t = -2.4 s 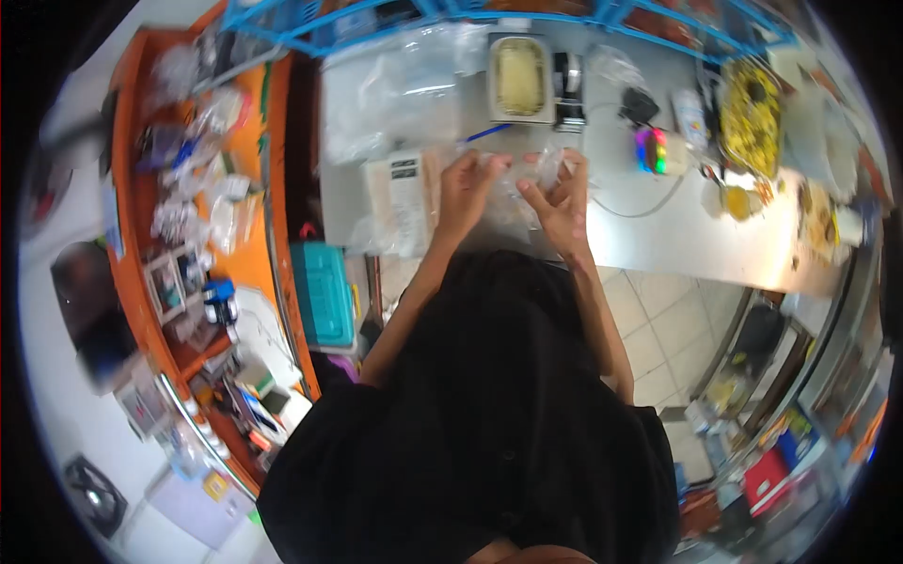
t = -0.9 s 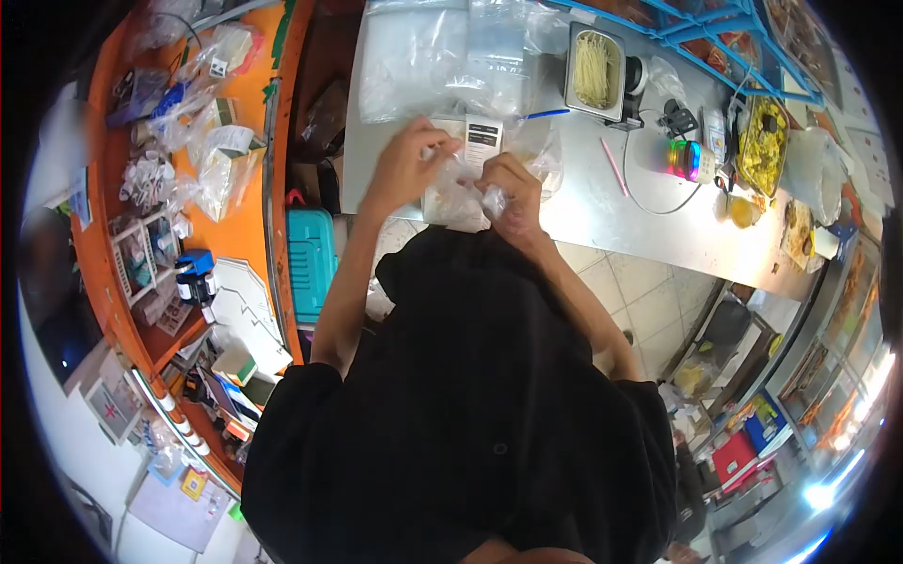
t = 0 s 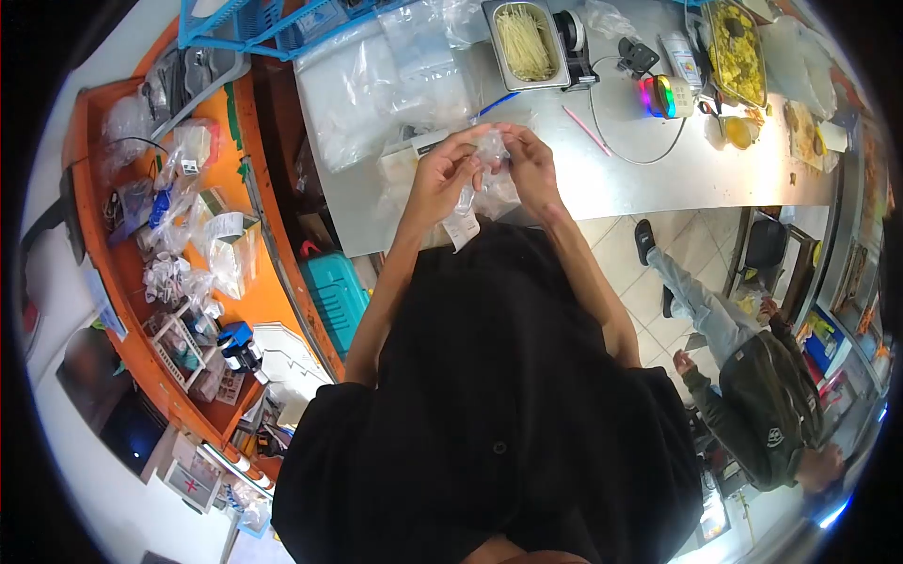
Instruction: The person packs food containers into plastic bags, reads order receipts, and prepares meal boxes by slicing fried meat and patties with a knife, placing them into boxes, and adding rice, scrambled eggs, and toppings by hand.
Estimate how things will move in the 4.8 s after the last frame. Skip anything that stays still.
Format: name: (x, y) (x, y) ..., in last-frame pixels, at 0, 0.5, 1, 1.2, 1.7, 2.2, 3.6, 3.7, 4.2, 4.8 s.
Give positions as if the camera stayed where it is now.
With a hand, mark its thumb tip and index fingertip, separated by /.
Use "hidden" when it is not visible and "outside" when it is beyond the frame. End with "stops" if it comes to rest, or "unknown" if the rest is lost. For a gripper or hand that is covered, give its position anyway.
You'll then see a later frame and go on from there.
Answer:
clear plastic bag of meal boxes with receipt and red packet: (454, 183) (453, 188) (458, 186) (465, 186) (440, 197) (432, 195) (461, 180) (460, 180) (459, 181) (447, 169)
left hand: (481, 159)/(484, 127) (470, 166)/(454, 137) (476, 149)/(475, 163) (436, 129)/(426, 133) (408, 179)/(396, 177) (406, 202)/(419, 185) (511, 153)/(519, 157) (495, 161)/(505, 154) (479, 154)/(466, 143) (476, 153)/(463, 128)
right hand: (505, 140)/(495, 129) (499, 161)/(489, 156) (491, 174)/(483, 167) (516, 214)/(505, 203) (438, 179)/(426, 170) (422, 209)/(414, 182) (538, 118)/(512, 137) (529, 129)/(501, 133) (493, 165)/(480, 153) (484, 161)/(485, 154)

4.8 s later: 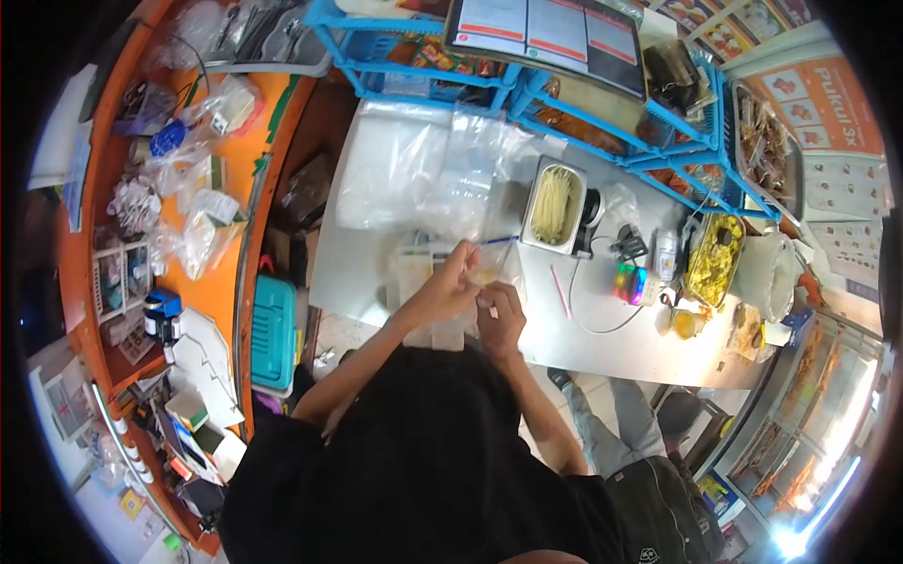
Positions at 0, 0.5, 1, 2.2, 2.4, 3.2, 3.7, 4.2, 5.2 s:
clear plastic bag of meal boxes with receipt and red packet: (449, 289) (457, 253) (461, 261) (466, 251) (466, 250) (464, 251) (463, 249) (458, 260) (245, 352)
left hand: (478, 288)/(478, 262) (486, 273)/(479, 285) (452, 275)/(449, 265) (459, 309)/(459, 278) (458, 307)/(459, 274) (461, 303)/(455, 283) (469, 294)/(455, 286) (438, 298)/(446, 283) (213, 362)/(214, 360)
right hand: (480, 296)/(486, 292) (482, 289)/(490, 284) (493, 302)/(508, 297) (553, 82)/(576, 52) (549, 90)/(575, 59) (552, 70)/(585, 24) (565, 55)/(589, 43) (601, 63)/(629, 48) (355, 300)/(350, 279)

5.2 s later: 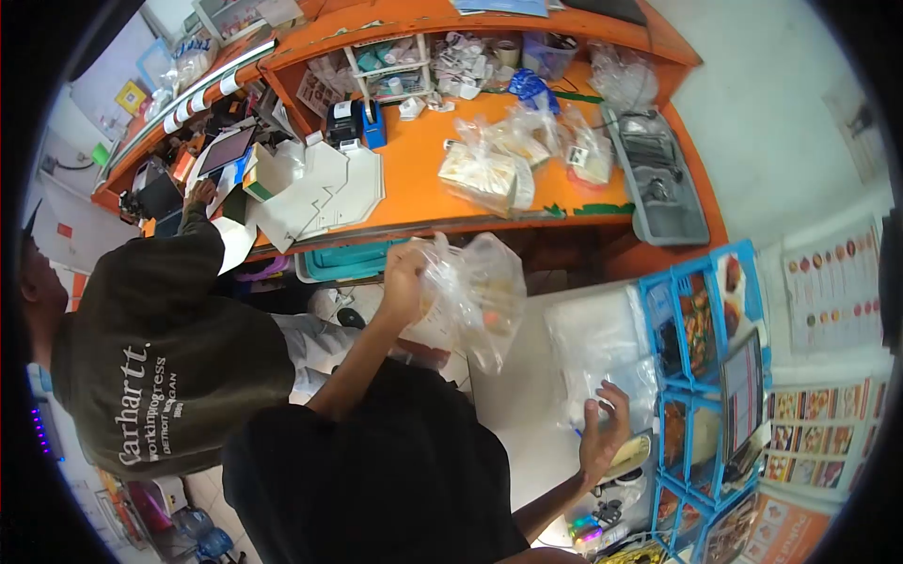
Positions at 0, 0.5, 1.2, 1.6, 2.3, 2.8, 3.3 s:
clear plastic bag of meal boxes with receipt and red packet: (463, 300) (397, 145) (404, 126) (411, 131) (410, 151) (405, 158) (401, 144)
left hand: (426, 258)/(434, 261) (376, 150)/(381, 151) (397, 141)/(403, 137) (396, 147)/(402, 140) (390, 169)/(401, 160) (399, 176)/(402, 171) (403, 155)/(395, 155)
right hand: (587, 402)/(601, 393) (494, 117)/(500, 112) (437, 114)/(438, 109) (454, 135)/(458, 133) (469, 182)/(485, 171) (466, 202)/(488, 195) (471, 199)/(484, 203)

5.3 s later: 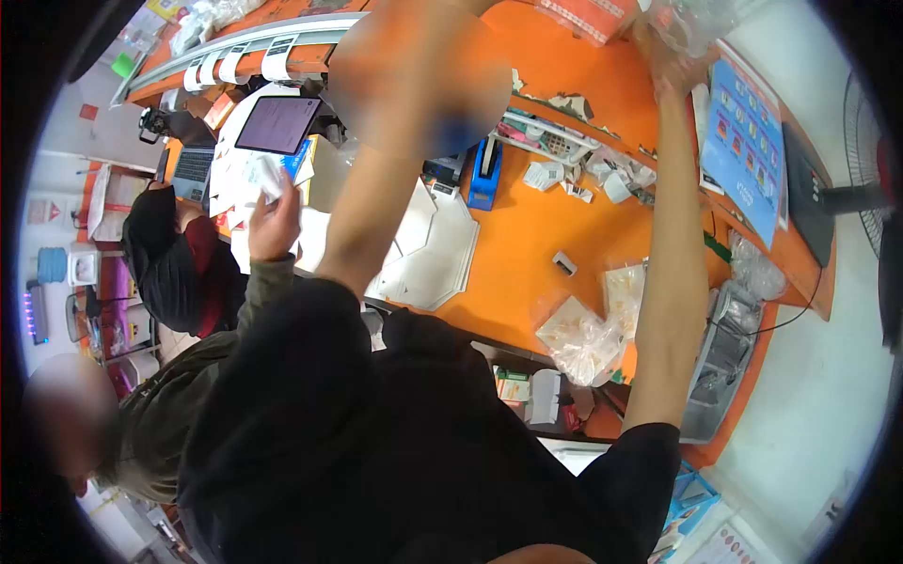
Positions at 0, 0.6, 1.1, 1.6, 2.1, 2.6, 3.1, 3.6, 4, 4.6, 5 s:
left hand: outside (629, 434)/(594, 424) outside outside outside outside outside outside outside outside outside
right hand: (677, 22)/(675, 6) (608, 447)/(609, 438) (411, 562)/(407, 558) outside outside outside outside outside outside outside outside

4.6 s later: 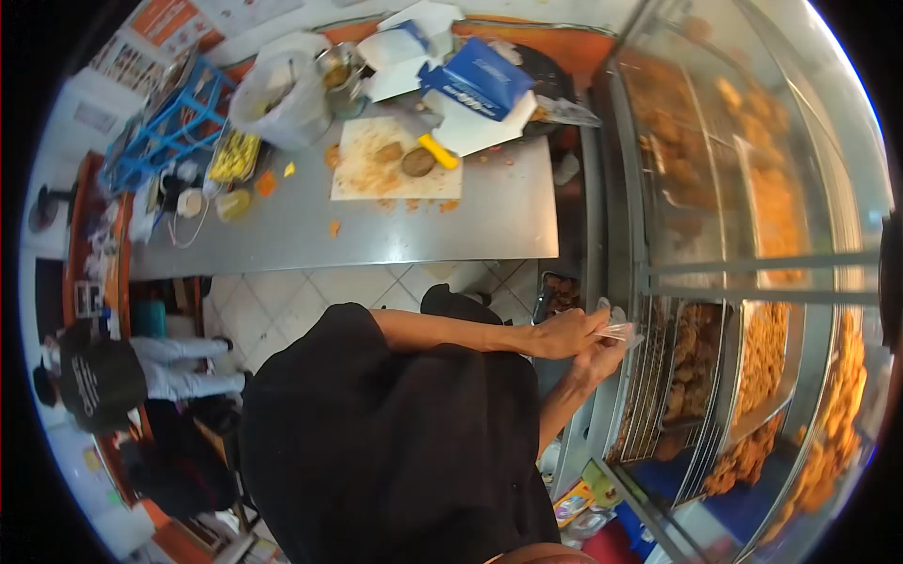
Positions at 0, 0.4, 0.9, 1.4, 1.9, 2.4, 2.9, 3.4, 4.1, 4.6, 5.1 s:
left hand: (605, 334)/(595, 326) (579, 317)/(570, 309) (580, 339)/(583, 326) (713, 501)/(737, 501) unknown
right hand: (633, 328)/(620, 314) (600, 296)/(576, 287) (604, 322)/(578, 307) (677, 538)/(695, 512) outside unknown

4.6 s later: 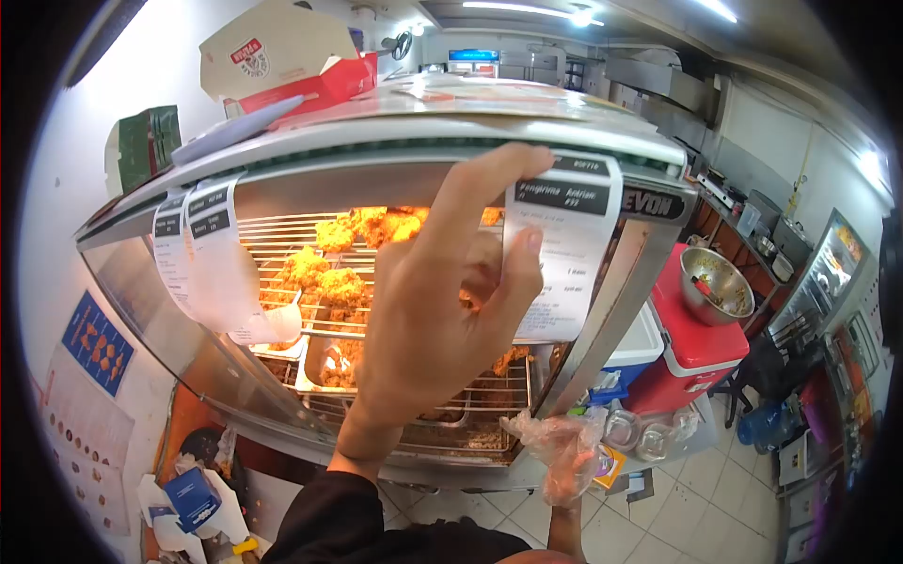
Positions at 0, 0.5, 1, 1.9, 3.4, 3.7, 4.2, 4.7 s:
white paper order receipt #32: (560, 247) (593, 222) (619, 189) (394, 358) (272, 429) (240, 378) (183, 263) (185, 269)
left hand: (522, 244)/(523, 165) (527, 246)/(518, 195) (524, 257)/(483, 189) (393, 419)/(393, 423) (223, 429)/(202, 399) (164, 370)/(142, 345) (132, 225)/(133, 205) (135, 240)/(141, 211)
right hand: (587, 459)/(564, 422) (600, 455)/(580, 422) (587, 448)/(571, 411) (492, 418)/(462, 406) (309, 484)/(310, 451) (284, 441)/(284, 409) (184, 348)/(187, 309) (206, 362)/(203, 322)

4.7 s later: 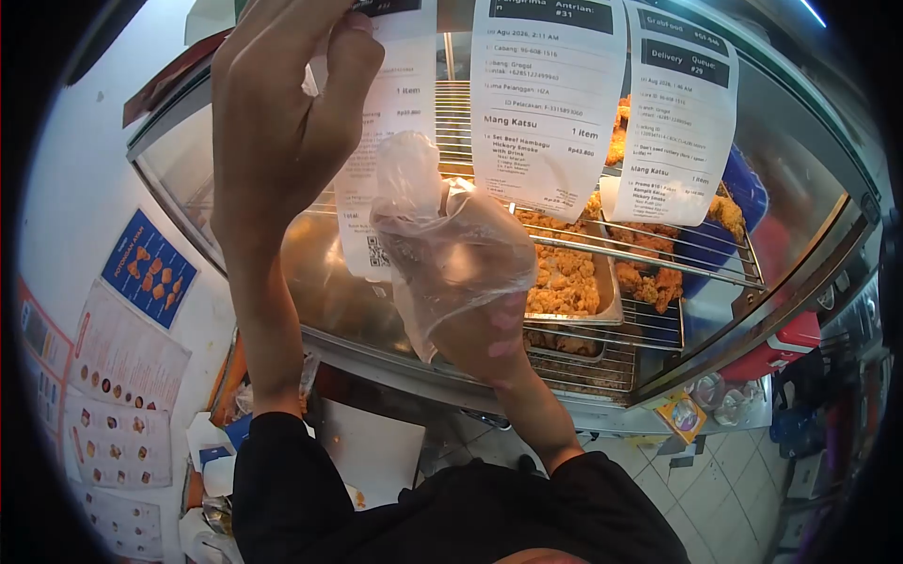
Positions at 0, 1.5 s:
white paper order receipt #32: (391, 127) (389, 60)
left hand: (364, 26)/outside (471, 467)/(440, 428)
right hand: (434, 279)/(420, 213) (489, 357)/(497, 342)

